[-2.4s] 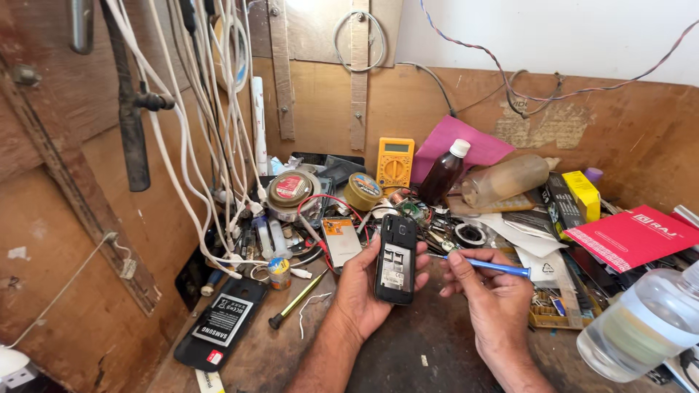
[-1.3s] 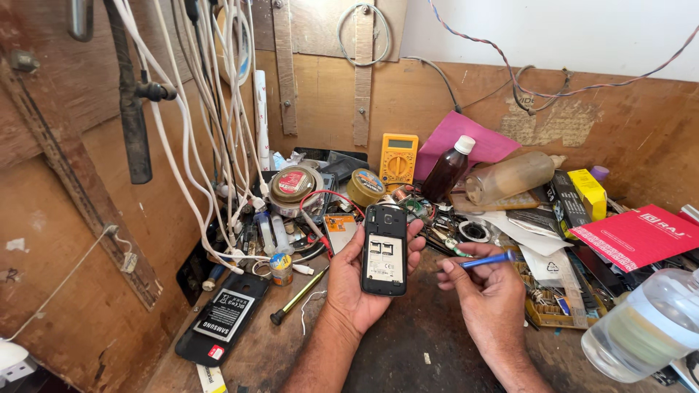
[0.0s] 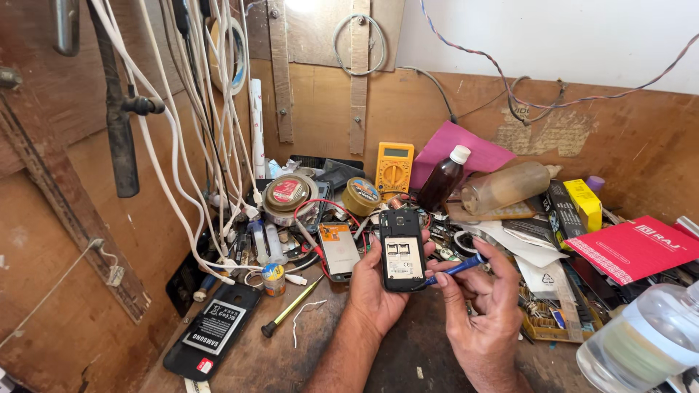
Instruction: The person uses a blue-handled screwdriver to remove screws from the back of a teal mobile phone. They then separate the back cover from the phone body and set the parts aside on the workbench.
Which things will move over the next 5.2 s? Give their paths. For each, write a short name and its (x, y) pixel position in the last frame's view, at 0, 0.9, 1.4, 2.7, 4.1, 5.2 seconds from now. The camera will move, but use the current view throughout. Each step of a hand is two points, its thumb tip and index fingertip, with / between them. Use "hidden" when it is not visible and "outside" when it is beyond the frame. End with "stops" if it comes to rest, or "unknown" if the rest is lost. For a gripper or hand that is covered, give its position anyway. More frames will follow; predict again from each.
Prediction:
blue-handled screwdriver: (459, 267) (432, 271) (437, 270) (436, 273) (444, 268) (490, 260)
left hand: (370, 235)/(411, 225) (369, 241)/(407, 233) stops
right hand: (443, 277)/(481, 242) (419, 282)/(438, 245) (424, 281)/(442, 244) (427, 284)/(443, 243) (447, 270)/(458, 235) (488, 263)/(517, 229)

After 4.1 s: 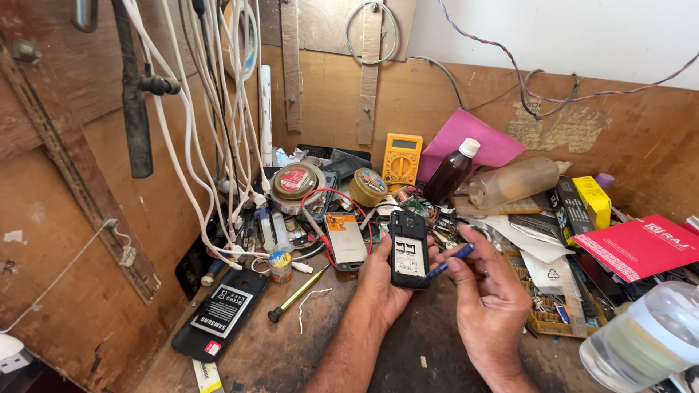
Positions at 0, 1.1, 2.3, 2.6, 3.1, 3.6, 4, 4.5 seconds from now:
blue-handled screwdriver: (450, 260) (497, 253) (449, 260) (445, 264) (440, 266) (439, 261) (461, 258) (442, 263)
right hand: (452, 261)/(465, 227) (494, 255)/(525, 223) (437, 271)/(465, 234) (434, 274)/(457, 238) (429, 273)/(447, 236) (429, 269)/(451, 229) (451, 264)/(483, 226) (431, 271)/(457, 235)

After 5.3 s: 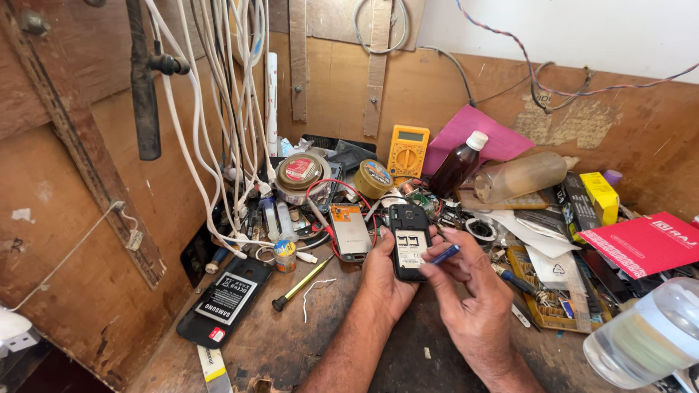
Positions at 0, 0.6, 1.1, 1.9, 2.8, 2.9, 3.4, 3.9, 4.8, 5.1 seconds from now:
blue-handled screwdriver: (442, 257) (439, 257) (444, 254) (450, 252) (450, 256) (450, 253) (451, 248) (450, 257) (456, 240) (450, 248)
right hand: (427, 268)/(446, 227) (425, 270)/(445, 229) (434, 271)/(455, 226) (440, 266)/(462, 224) (442, 252)/(458, 218) (450, 257)/(465, 218) (434, 262)/(466, 215) (446, 253)/(465, 218) (449, 248)/(473, 205) (442, 252)/(459, 218)

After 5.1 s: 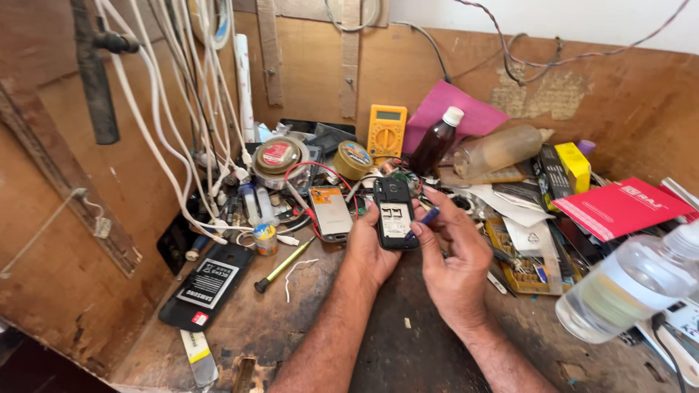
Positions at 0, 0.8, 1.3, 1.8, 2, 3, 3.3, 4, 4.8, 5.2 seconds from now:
blue-handled screwdriver: (423, 222) (468, 221) (466, 226) (465, 224) (464, 224) (475, 216) (495, 221) (480, 229) (483, 224) (500, 220)
teal mobile phone body: (395, 214) (400, 213) (428, 204) (411, 200) (410, 200) (389, 207) (397, 202) (404, 215) (411, 217) (420, 224)
left hand: (371, 201)/(404, 196) (382, 196)/(399, 191) (434, 226)/(417, 185) (417, 209)/(401, 175) (413, 208)/(399, 176) (366, 192)/(392, 185) (421, 214)/(380, 185) (425, 232)/(387, 189) (429, 238)/(394, 194) (428, 243)/(407, 194)
right hand: (416, 226)/(430, 191) (469, 224)/(493, 189) (469, 227)/(489, 198) (467, 225)/(486, 197) (466, 225)/(485, 197) (459, 221)/(465, 212) (480, 213)/(489, 212) (458, 218)/(456, 212) (468, 216)/(463, 213) (482, 212)/(478, 208)

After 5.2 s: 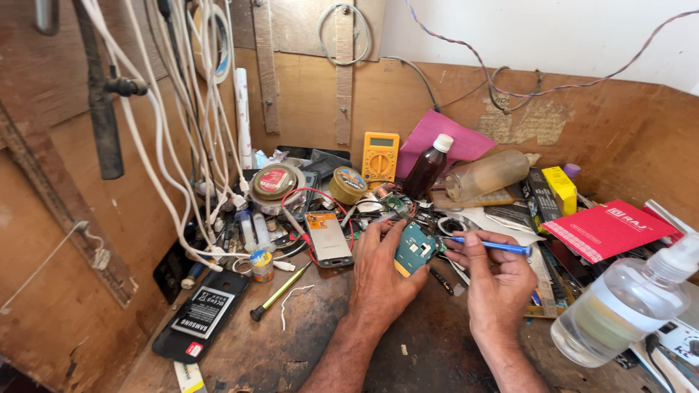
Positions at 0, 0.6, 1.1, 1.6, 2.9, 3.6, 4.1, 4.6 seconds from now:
blue-handled screwdriver: (491, 245) (485, 240) (489, 238) (488, 240) (486, 246) (472, 248) (467, 246) (462, 254)
teal mobile phone body: (414, 249) (420, 256) (424, 260) (419, 260) (417, 258) (414, 244) (414, 244) (400, 246)
left hand: (422, 268)/(400, 220) (427, 277)/(411, 226) (436, 283)/(419, 231) (435, 280)/(416, 237) (434, 277)/(409, 236) (435, 258)/(408, 217) (441, 261)/(406, 225) (421, 242)/(392, 217)
right hand: (473, 237)/(469, 232) (467, 233)/(462, 231) (477, 232)/(468, 235) (474, 236)/(468, 236) (474, 239)/(468, 245) (466, 243)/(450, 243) (448, 247)/(444, 247) (439, 249)/(426, 244)

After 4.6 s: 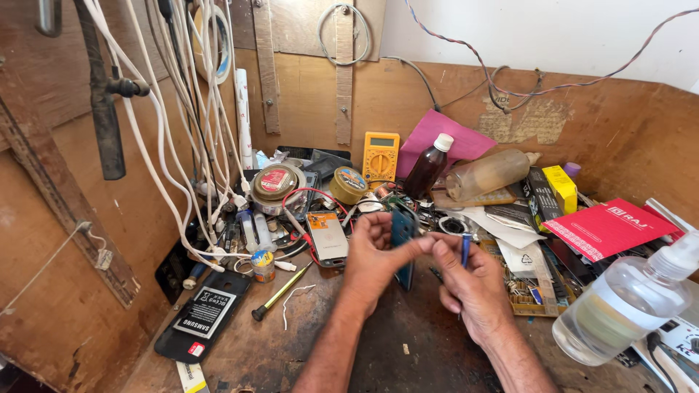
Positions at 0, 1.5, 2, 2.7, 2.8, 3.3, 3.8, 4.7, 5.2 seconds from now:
blue-handled screwdriver: (465, 253) (444, 259) (444, 259) (460, 255) (461, 254) (457, 253) (455, 257) (444, 263) (455, 269)
teal mobile phone body: (403, 245) (407, 251) (405, 248) (388, 247) (388, 247) (383, 243) (376, 244) (379, 245) (386, 243)
black phone back housing: hidden (414, 253) (414, 250) (428, 241) (431, 240) (429, 240) (424, 244) (409, 283) (410, 280)
left hand: (424, 241)/(395, 216) (394, 223)/(401, 211) (389, 221)/(395, 210) (364, 216)/(369, 205) (362, 215)/(367, 204) (350, 210)/(364, 198) (341, 208)/(360, 193) (340, 214)/(357, 205) (350, 218)/(367, 218)
right hand: (442, 248)/(429, 243) (405, 276)/(414, 258) (407, 272)/(412, 256) (423, 256)/(427, 254) (427, 255)/(429, 253) (431, 251)/(433, 261) (425, 259)/(429, 262) (411, 264)/(427, 256) (419, 268)/(415, 252)

